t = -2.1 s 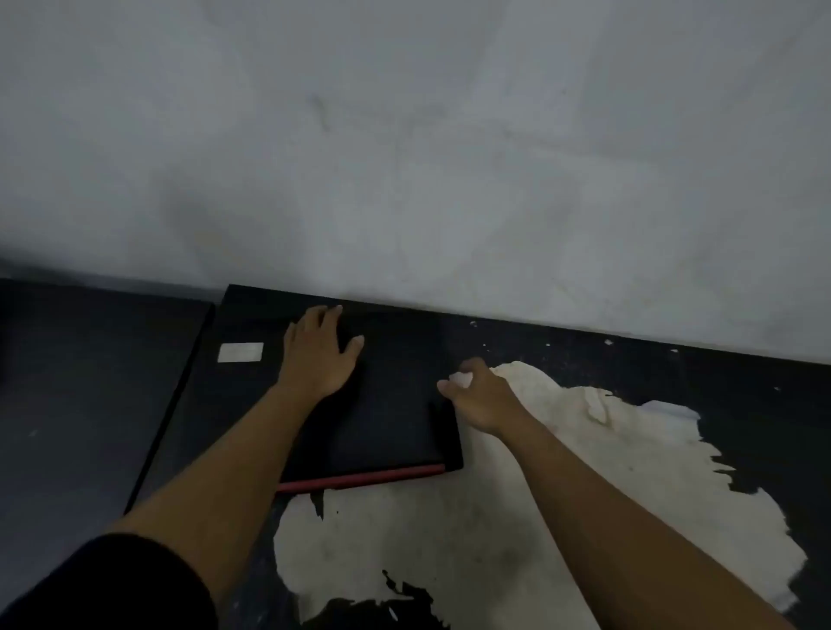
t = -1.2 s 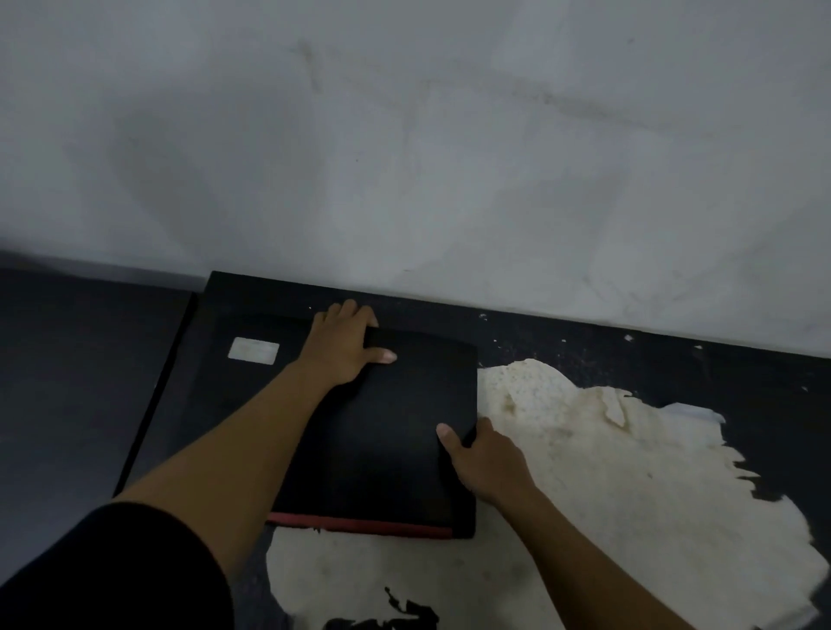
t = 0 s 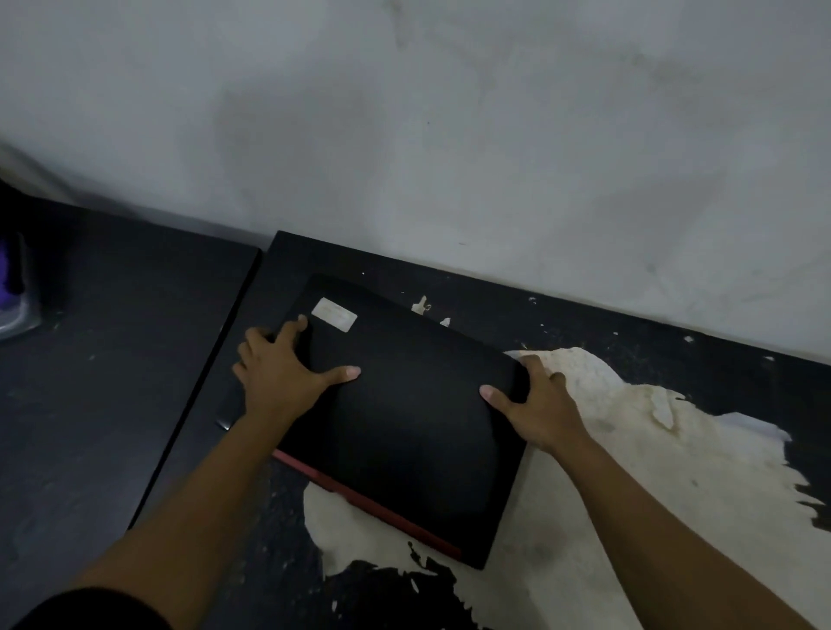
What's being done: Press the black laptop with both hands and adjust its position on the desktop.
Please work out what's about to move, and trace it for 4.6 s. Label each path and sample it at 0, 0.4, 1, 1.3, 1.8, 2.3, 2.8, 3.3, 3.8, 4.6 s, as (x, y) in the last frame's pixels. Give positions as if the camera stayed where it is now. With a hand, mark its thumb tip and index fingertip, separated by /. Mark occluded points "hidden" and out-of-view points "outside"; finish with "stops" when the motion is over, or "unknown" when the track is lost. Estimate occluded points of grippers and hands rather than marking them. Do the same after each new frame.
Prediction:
black laptop with red hinge strip: (387, 409) (422, 425) (425, 423) (424, 432) (441, 443) (438, 442) (467, 467) (470, 477) (471, 480) (440, 435)
left hand: (360, 368)/(302, 319) (406, 372)/(367, 305) (383, 379)/(317, 334) (393, 384)/(338, 326) (421, 388)/(350, 329) (433, 495)/(376, 403) (446, 525)/(424, 413) (436, 538)/(352, 528) (437, 541)/(349, 532) (386, 446)/(326, 432)
right hand: (483, 386)/(513, 364) (518, 438)/(556, 424) (522, 440)/(559, 434) (519, 473)/(556, 465) (521, 480)/(558, 464) (420, 350)/(430, 290) (477, 372)/(487, 312) (490, 377)/(495, 326) (489, 379)/(496, 324) (505, 358)/(532, 319)

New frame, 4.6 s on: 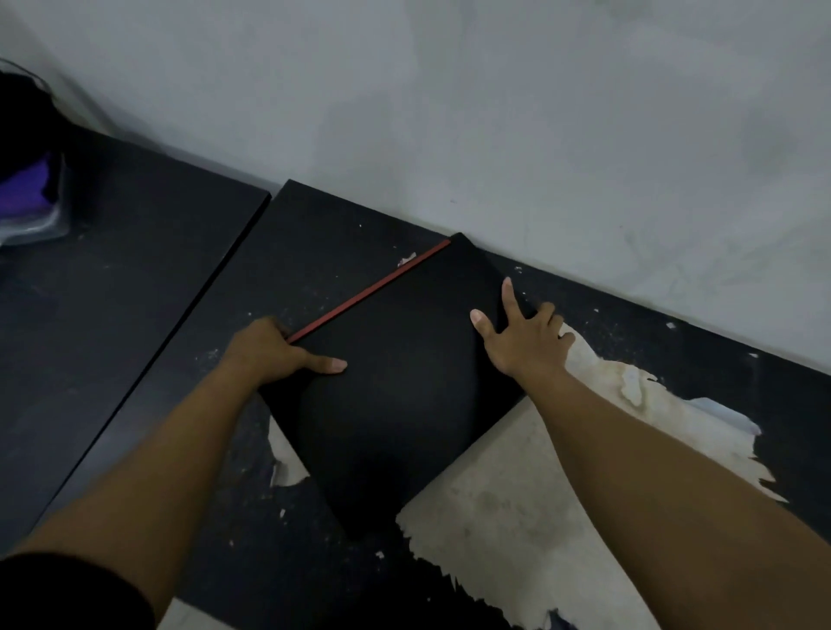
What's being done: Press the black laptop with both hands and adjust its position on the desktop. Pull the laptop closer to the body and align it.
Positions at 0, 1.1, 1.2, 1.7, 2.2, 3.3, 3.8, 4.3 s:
black laptop with red hinge strip: (404, 370) (391, 359) (394, 362) (416, 376) (436, 373) (434, 382) (440, 371) (435, 446)
left hand: (348, 364)/(298, 350) (343, 375)/(256, 346) (346, 375)/(261, 340) (355, 365)/(303, 308) (379, 345)/(345, 291) (372, 371)/(333, 314) (372, 354)/(334, 305) (352, 436)/(319, 365)
right hand: (478, 309)/(511, 280) (481, 317)/(518, 286) (480, 319)/(518, 287) (516, 379)/(558, 352) (529, 403)/(578, 381) (527, 411)/(575, 388) (521, 387)/(574, 361) (529, 475)/(578, 447)

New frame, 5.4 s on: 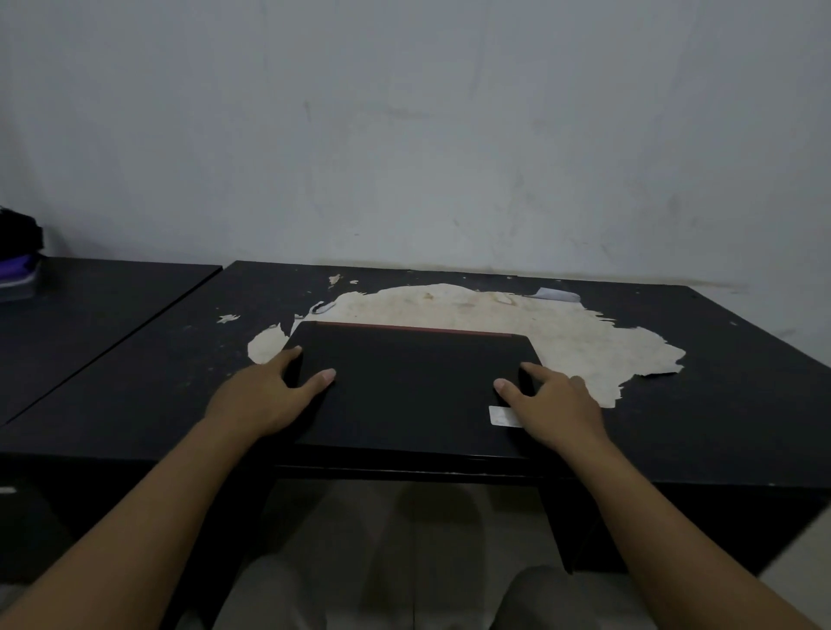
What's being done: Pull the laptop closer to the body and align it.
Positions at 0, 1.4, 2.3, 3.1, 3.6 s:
left hand: (332, 367)/(300, 347) (309, 491)/(303, 395) (316, 485)/(311, 394) (315, 481)/(307, 394) (315, 431)/(313, 379)
right hand: (497, 378)/(524, 362) (516, 402)/(536, 384) (516, 486)/(517, 408) (515, 487)/(520, 407) (506, 414)/(512, 368)

